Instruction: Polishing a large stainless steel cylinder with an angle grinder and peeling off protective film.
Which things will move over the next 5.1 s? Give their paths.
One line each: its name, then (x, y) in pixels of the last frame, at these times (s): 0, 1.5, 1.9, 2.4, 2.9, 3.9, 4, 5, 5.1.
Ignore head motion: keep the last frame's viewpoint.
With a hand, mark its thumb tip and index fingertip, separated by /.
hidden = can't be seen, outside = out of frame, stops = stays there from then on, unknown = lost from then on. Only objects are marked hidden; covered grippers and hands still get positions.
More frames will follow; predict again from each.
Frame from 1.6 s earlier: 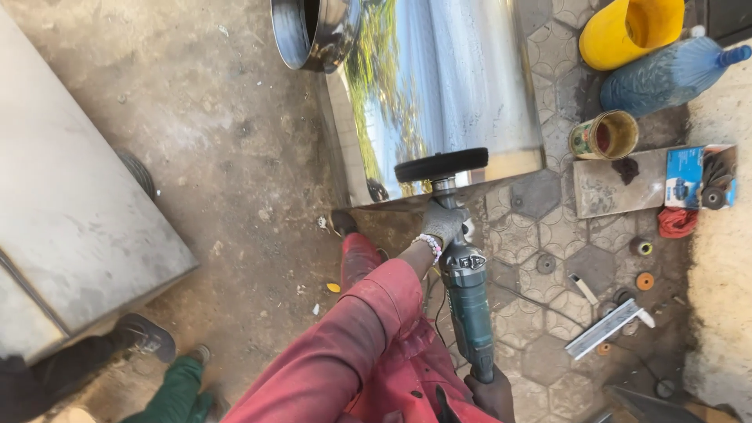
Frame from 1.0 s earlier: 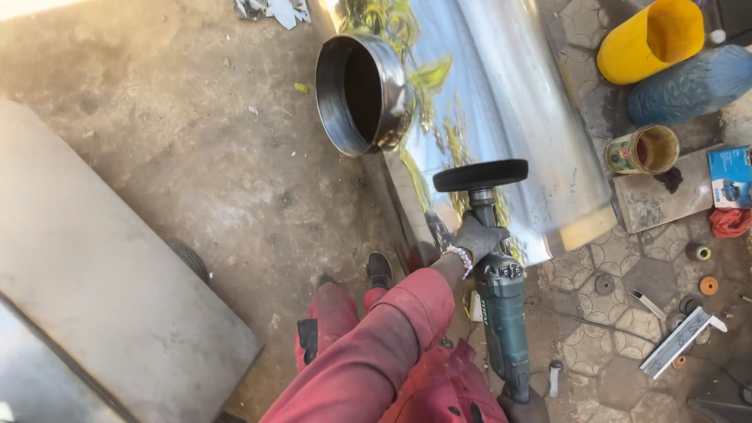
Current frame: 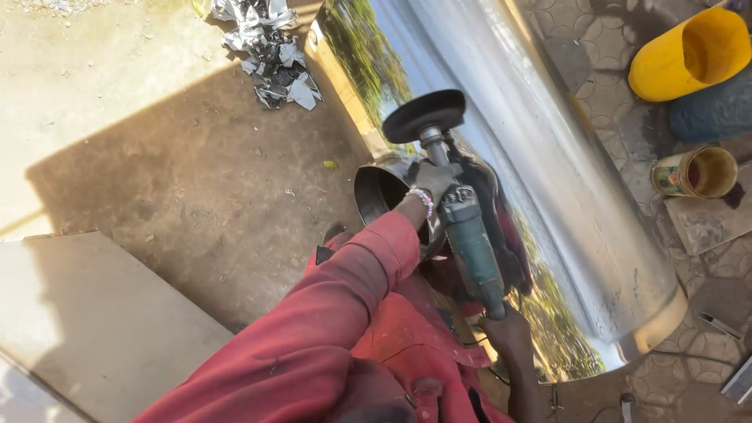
green angle grinder with black buffing wheel: (459, 209) (379, 59) (432, 42) (387, 52) (423, 46) (423, 38) (416, 42) (396, 35) (396, 32)
left hand: (461, 168)/(445, 170) outside/(367, 11) outside/(420, 1) outside/(383, 4) outside outside outside/(416, 0) outside outside
right hand: (483, 324)/(486, 316) (405, 162)/(426, 158) (423, 151)/(446, 152) (401, 152)/(425, 152) (415, 157)/(431, 158) (410, 146)/(425, 147) (404, 147)/(419, 147) (396, 134)/(411, 135) (395, 135)/(411, 136)

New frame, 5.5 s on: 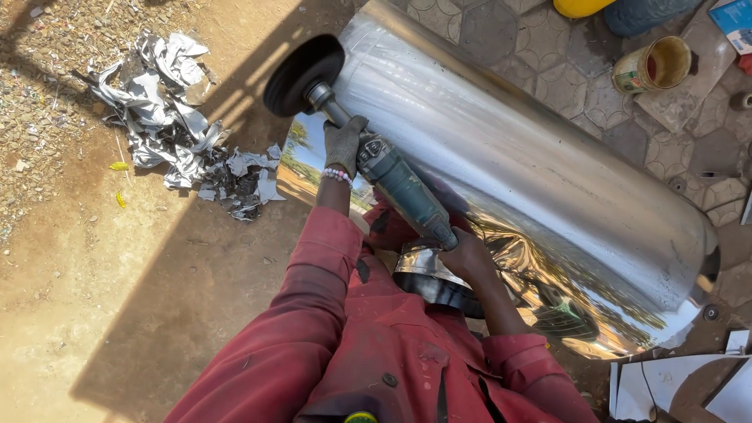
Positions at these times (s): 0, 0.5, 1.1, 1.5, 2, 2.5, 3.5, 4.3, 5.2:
green angle grinder with black buffing wheel: (378, 159) (375, 182) (399, 159) (386, 174) (382, 162) (453, 63) (454, 53) (436, 78) (430, 104)
left hand: (373, 118)/(350, 120) (364, 144)/(341, 148) (391, 120)/(370, 120) (379, 135)/(358, 138) (374, 125)/(354, 130) (439, 13)/(418, 27) outside/(426, 21) (425, 31)/(402, 39) (410, 59)/(394, 63)
right hand: (436, 251)/(446, 231) (446, 267)/(450, 247) (460, 257)/(467, 233) (449, 266)/(453, 244) (458, 251)/(463, 223) (501, 178)/(505, 176) (494, 166)/(500, 165) (481, 182)/(487, 180) (482, 215)/(482, 210)

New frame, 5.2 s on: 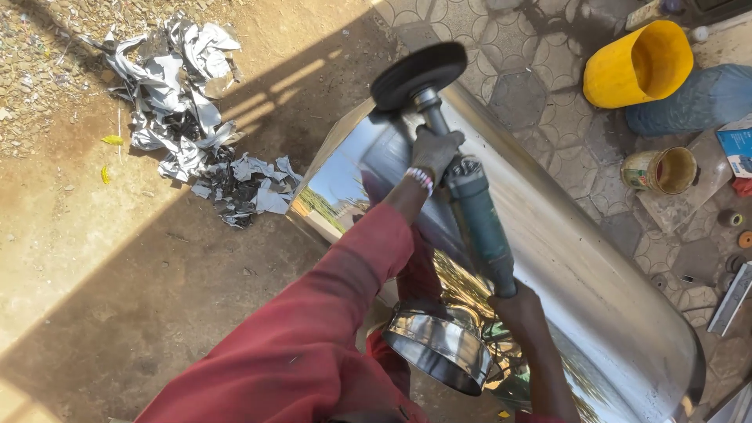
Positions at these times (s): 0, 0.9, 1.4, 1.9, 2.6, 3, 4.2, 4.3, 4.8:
green angle grinder with black buffing wheel: (466, 181) (451, 190) (426, 201) (452, 179) (390, 268) (475, 145) (487, 143) (484, 160) (406, 247)
left hand: (459, 137)/(439, 132) (442, 148)/(426, 140) (420, 156)/(403, 146) (444, 137)/(426, 131) (381, 217)/(361, 210) (472, 106)/(446, 103) (487, 88)/(467, 99) (475, 110)/(461, 107) (391, 194)/(375, 183)
right hand: (494, 303)/(493, 296) (487, 312)/(486, 292) (464, 322)/(467, 300) (478, 303)/(480, 296) (442, 374)/(450, 357) (494, 271)/(500, 267) (517, 272)/(521, 267) (516, 286)/(520, 284) (477, 351)/(470, 335)

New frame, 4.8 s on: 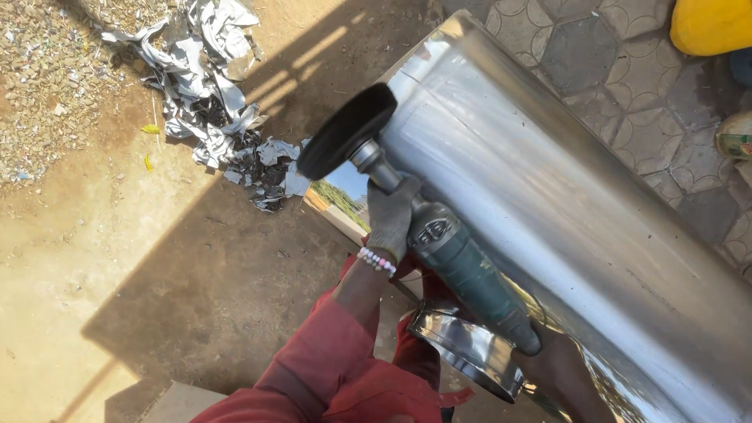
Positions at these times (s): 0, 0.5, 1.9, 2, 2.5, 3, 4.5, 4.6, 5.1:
green angle grinder with black buffing wheel: (439, 239) (517, 137) (498, 171) (465, 211) (541, 101) (422, 265) (495, 178) (485, 203) (445, 234)
left hand: (421, 182)/(404, 168) (501, 76)/(482, 75) (484, 105)/(469, 101) (449, 147)/(437, 139) (534, 55)/(510, 56) (398, 206)/(384, 193) (471, 117)/(457, 112) (458, 144)/(443, 136) (417, 182)/(395, 160)
right hand: (521, 355)/(513, 335) (555, 279)/(560, 276) (553, 308)/(561, 284) (542, 339)/(536, 321) (574, 251)/(580, 247) (506, 371)/(510, 347) (543, 307)/(545, 306) (536, 329)/(541, 312) (515, 344)/(518, 319)

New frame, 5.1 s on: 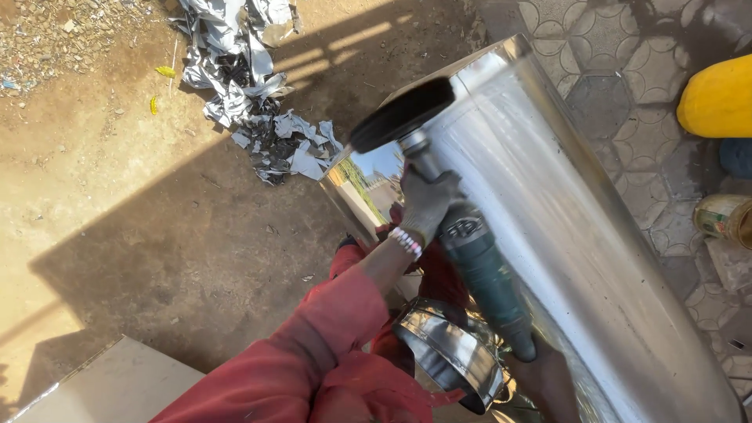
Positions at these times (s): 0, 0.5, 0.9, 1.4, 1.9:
green angle grinder with black buffing wheel: (466, 237) (519, 197) (390, 280) (388, 308) (373, 298)
small blue polishing compound block: hidden hidden hidden (371, 230) (456, 166)
left hand: (459, 179)/(438, 154) (520, 133)/(503, 125) (380, 222)/(377, 222) (395, 232)/(382, 221) (367, 237)/(370, 232)
right hand: (509, 357)/(513, 334) (528, 334)/(533, 321) (449, 389)/(452, 369) (375, 231)/(373, 219) (464, 166)/(464, 157)

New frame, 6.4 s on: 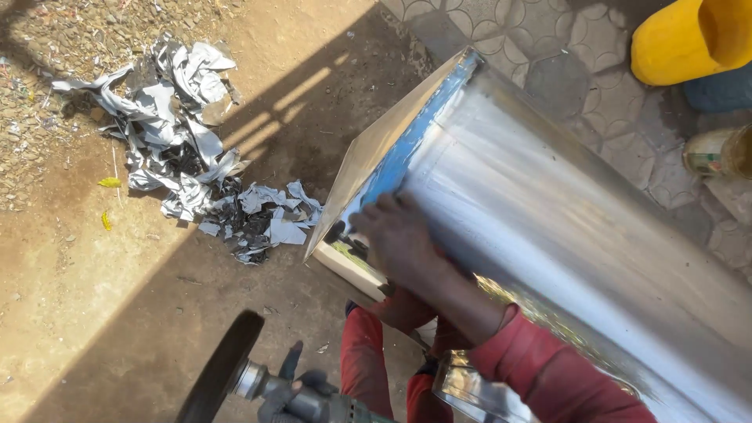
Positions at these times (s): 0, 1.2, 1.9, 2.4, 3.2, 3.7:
green angle grinder with black buffing wheel: (323, 405) (441, 330) (444, 314) (427, 291) (425, 302) (519, 230)
left hand: (290, 379)/(296, 350) (406, 268)/(401, 275) (432, 254)/(434, 258) (415, 224)/(415, 225) (400, 236)/(400, 238) (533, 173)/(509, 167)
right hand: (373, 235)/(355, 226) outside/(554, 413) outside/(541, 398) outside/(517, 378) outside/(527, 375) (565, 385)/(578, 347)

